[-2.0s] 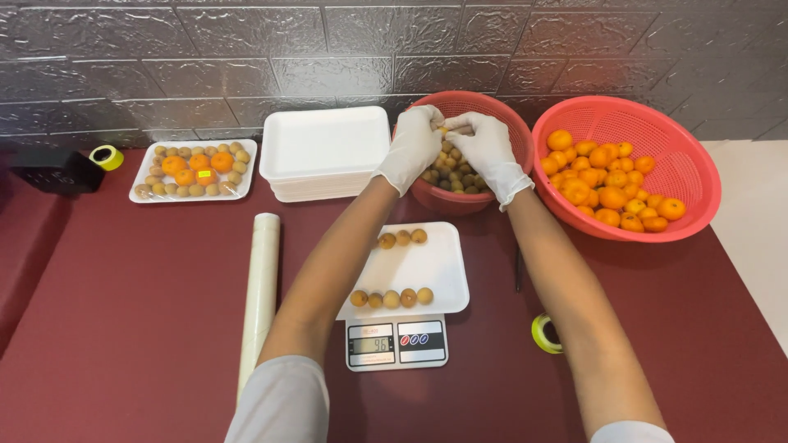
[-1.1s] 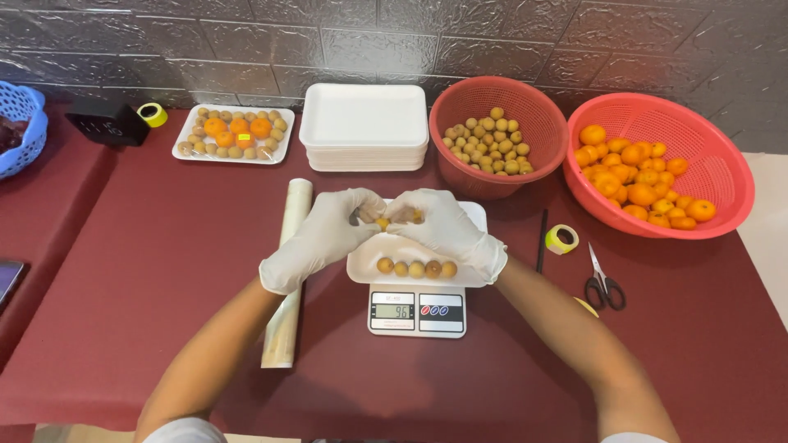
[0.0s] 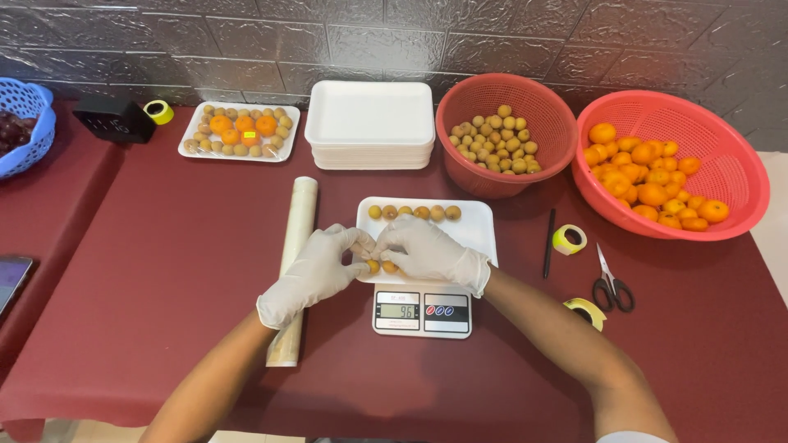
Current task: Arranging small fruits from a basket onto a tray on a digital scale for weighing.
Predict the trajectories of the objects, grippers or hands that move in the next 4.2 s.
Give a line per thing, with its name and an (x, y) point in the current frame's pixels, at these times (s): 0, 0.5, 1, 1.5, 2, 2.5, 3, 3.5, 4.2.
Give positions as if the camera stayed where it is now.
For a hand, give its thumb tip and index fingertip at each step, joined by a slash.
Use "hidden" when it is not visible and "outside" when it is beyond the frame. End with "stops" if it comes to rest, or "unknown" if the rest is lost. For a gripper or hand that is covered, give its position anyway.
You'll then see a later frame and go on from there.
left hand: (367, 274)/(371, 255) (364, 273)/(371, 256) (363, 273)/(370, 254) (370, 276)/(373, 253) (374, 278)/(376, 252) (370, 280)/(374, 252) (378, 254)/(380, 235) (471, 210)/(476, 189) (494, 113)/(500, 109)
right hand: (382, 263)/(378, 260) (382, 260)/(379, 258) (387, 256)/(385, 256) (388, 254)/(385, 252) (386, 257)/(383, 256) (388, 255)/(384, 253) (404, 236)/(393, 233) (483, 191)/(479, 184) (528, 114)/(519, 100)

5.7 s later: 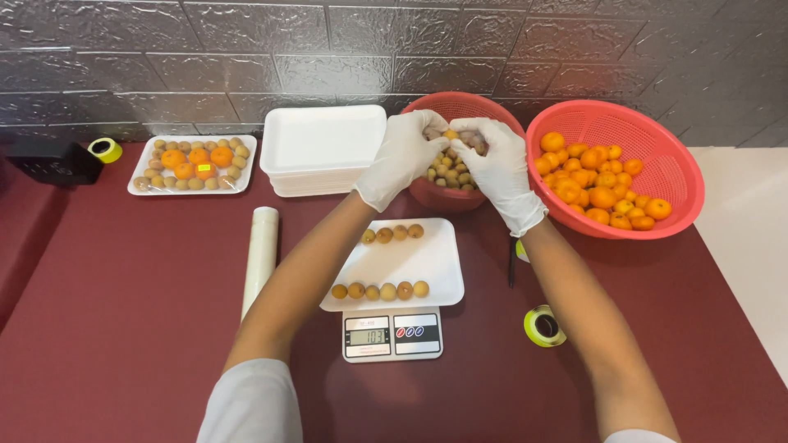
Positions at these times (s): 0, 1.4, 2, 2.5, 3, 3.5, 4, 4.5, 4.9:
small yellow-brown longan: (451, 135) (433, 229) stops
left hand: (447, 145)/(447, 130) (426, 237)/(427, 224) (426, 240)/(429, 226) (425, 240)/(429, 224) (418, 239)/(426, 221) stops
right hand: (448, 144)/(452, 126) (435, 236)/(434, 220) (434, 238)/(433, 222) (438, 240)/(435, 221) (435, 242)/(432, 223) stops

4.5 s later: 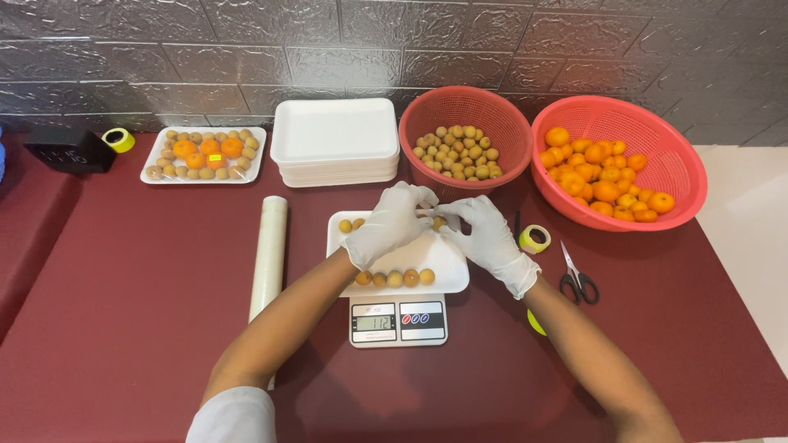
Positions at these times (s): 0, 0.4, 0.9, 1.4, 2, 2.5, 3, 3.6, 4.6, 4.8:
small yellow-brown longan: hidden hidden hidden hidden hidden hidden (470, 131) (474, 124) (448, 257) (449, 263)
left hand: (427, 223)/(434, 204) (425, 224)/(433, 206) (425, 225)/(433, 208) (427, 224)/(432, 207) (440, 176)/(445, 163) (455, 123)/(463, 119) (462, 139)/(468, 139) (460, 122)/(469, 114) (442, 268)/(445, 254) (443, 277)/(446, 264)
right hand: (438, 231)/(435, 210) (441, 232)/(436, 210) (440, 230)/(435, 210) (442, 232)/(437, 209) (469, 183)/(470, 162) (483, 124)/(474, 112) (477, 142)/(465, 126) (479, 129)/(474, 112) (451, 265)/(449, 248) (452, 270)/(450, 254)

